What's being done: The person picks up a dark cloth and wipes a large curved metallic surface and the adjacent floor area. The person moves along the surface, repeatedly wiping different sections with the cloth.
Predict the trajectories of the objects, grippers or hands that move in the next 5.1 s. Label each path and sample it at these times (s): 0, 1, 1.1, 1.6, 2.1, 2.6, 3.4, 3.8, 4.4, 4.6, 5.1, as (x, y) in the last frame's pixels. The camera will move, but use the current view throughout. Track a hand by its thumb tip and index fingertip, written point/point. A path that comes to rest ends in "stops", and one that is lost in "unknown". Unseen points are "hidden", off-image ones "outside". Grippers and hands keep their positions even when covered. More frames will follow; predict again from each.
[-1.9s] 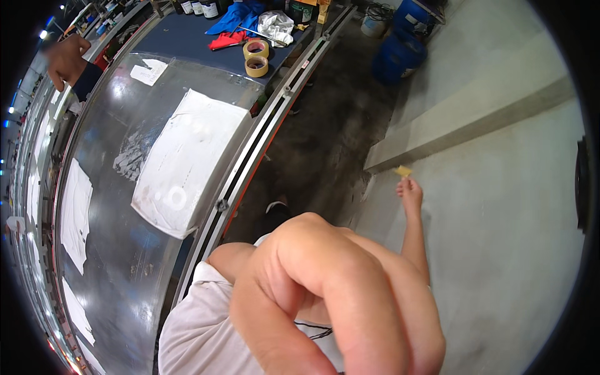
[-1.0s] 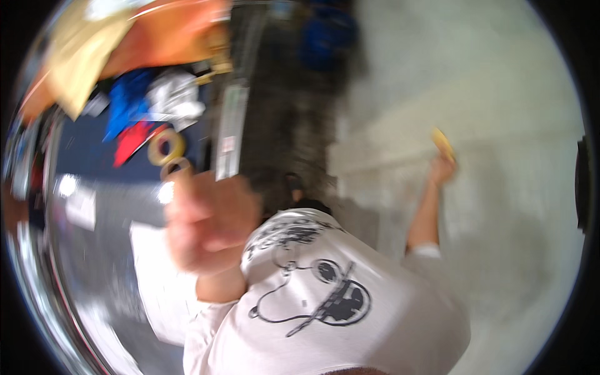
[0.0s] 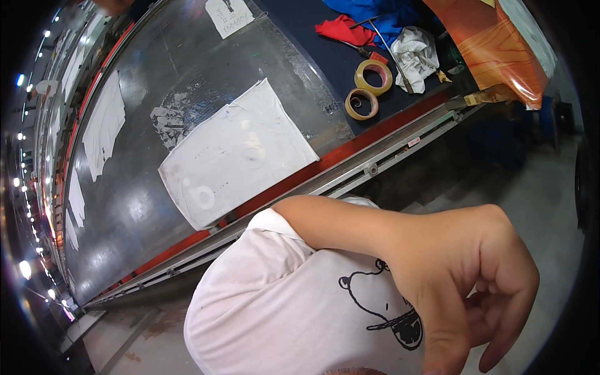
dark navy cloth: hidden hidden hidden hidden outside (272, 3) (319, 90) (229, 168) (306, 241) (309, 271) (351, 151)
bright blue cloth: (380, 13) (380, 13) (367, 7) outside outside outside (324, 7) (333, 41) stops
left hand: outside (357, 177)/(352, 175) (329, 191)/(327, 190) (319, 214)/(318, 210) (302, 244)/(301, 240) (327, 219)/(325, 217) (268, 103)/(263, 94) (207, 200)/(203, 174) (317, 248)/(318, 239) (325, 269)/(327, 266) (338, 265)/(342, 265)
right hand: (457, 281)/(452, 283) (394, 9)/(411, 15) (383, 7)/(397, 7) outside outside unknown

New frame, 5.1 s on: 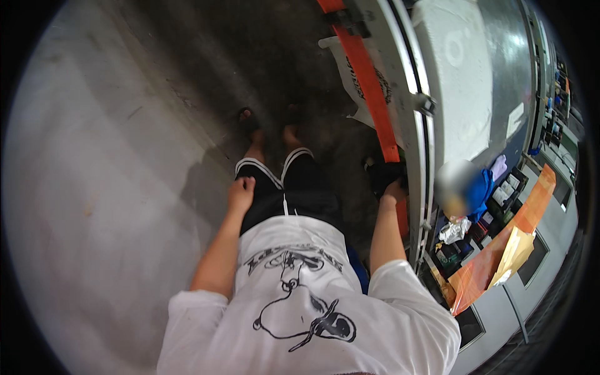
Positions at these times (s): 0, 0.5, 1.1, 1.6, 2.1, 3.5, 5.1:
dark navy cloth: (384, 176) (358, 65) (239, 85) (354, 17) outside hidden hidden
left hand: (251, 181)/(245, 182) (251, 191)/(246, 192) (236, 145)/(233, 148) (193, 101)/(188, 102) (168, 88)/(167, 91) (130, 14)/(124, 19) outside
right hand: (388, 175)/(397, 178) (345, 84)/(359, 73) (278, 76)/(278, 73) (337, 17)/(357, 12) outside unknown

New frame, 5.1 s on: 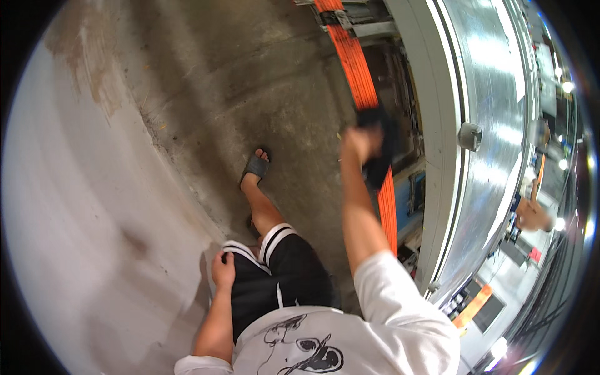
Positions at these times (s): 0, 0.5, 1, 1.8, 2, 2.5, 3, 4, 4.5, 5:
dark navy cloth: (377, 142) (390, 170) (382, 170) (349, 60) (370, 41) (394, 54) (370, 90) (304, 98) (329, 29) (335, 15)
left hand: (232, 254)/(224, 251) (219, 222)/(204, 211) (178, 194)/(166, 193) (177, 190)/(167, 190) stops
right hand: (359, 127)/(375, 133) (382, 198)/(391, 184) (372, 150)/(381, 168) (363, 78)/(377, 70) (394, 35)/(405, 39) (414, 65)/(426, 72) (385, 86)/(397, 71) (326, 102)/(342, 79) (318, 52)/(320, 26) (338, 24)/(355, 5)

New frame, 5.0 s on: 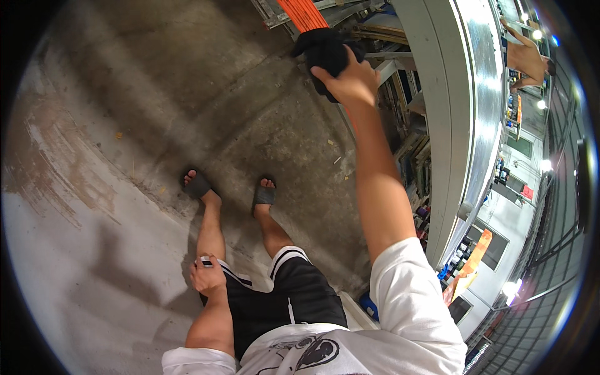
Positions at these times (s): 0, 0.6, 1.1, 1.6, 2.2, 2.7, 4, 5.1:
dark navy cloth: (327, 56) (302, 207) (337, 100) (381, 231) (365, 59) (355, 48) hidden hidden
left hand: (210, 257)/(198, 259) (208, 258)/(196, 260) (206, 256)/(193, 259) (209, 256)/(196, 257) (213, 253)/(202, 254) (194, 243)/(189, 246) (69, 115)/(61, 119) (41, 80)/(41, 89)
right hand: (333, 68)/(348, 41) (328, 218)/(323, 198) (328, 127)/(346, 106) (388, 232)/(392, 229) (358, 107)/(369, 73) (355, 71)/(372, 68) unknown

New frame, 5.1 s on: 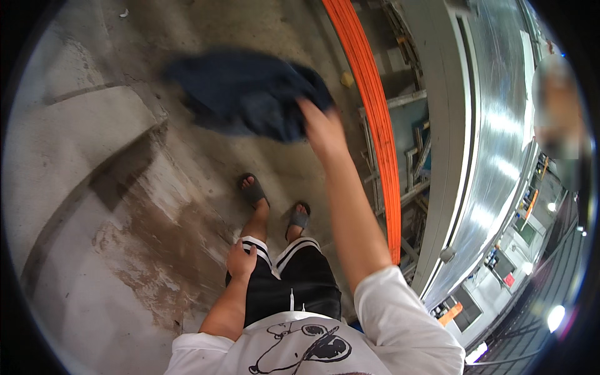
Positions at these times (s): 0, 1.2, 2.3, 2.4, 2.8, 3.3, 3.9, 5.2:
dark navy cloth: (251, 94) (392, 132) outside outside (223, 43) (265, 9) (316, 79) hidden
left hand: (253, 250)/(240, 242) (176, 129)/(161, 129) (165, 113)/(153, 119) (168, 111)/(156, 115) (169, 117)/(157, 122) (172, 123)/(160, 127) (169, 118)/(157, 123) (121, 64)/(125, 73)
right hand: (305, 101)/(305, 93) (382, 129)/(394, 141) outside outside (297, 10)/(322, 10) (274, 13)/(303, 17) (336, 117)/(351, 106) outside

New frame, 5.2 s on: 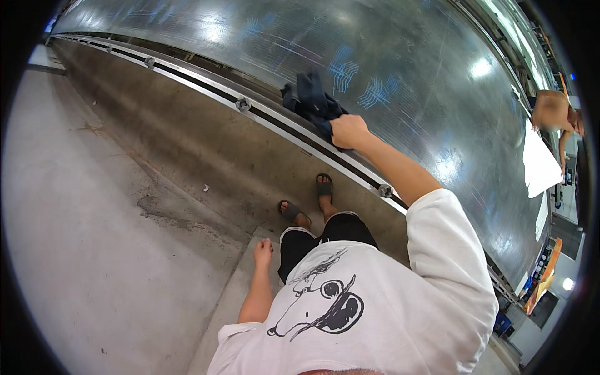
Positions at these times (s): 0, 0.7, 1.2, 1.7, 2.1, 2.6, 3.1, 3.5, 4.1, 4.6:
dark navy cloth: (314, 105) (308, 115) (390, 169) (309, 118) (362, 151) (349, 145) (314, 123) (472, 232) (232, 183) (311, 164)
left hand: (268, 239)/(270, 241) (276, 245)/(276, 247) (278, 240)/(281, 241) (271, 245)/(272, 245) (287, 269)/(289, 270) (281, 254)/(285, 253) (278, 249)/(280, 249) (279, 240)/(282, 242) (264, 211)/(261, 208) (233, 226)/(234, 228)
right hand: (340, 138)/(338, 135) (311, 132)/(318, 129) (389, 165)/(391, 165) (320, 129)/(320, 126) (355, 146)/(357, 141) (345, 148)/(350, 140) (316, 127)/(327, 126) (455, 221)/(457, 212) (252, 210)/(251, 195) (312, 168)/(323, 161)

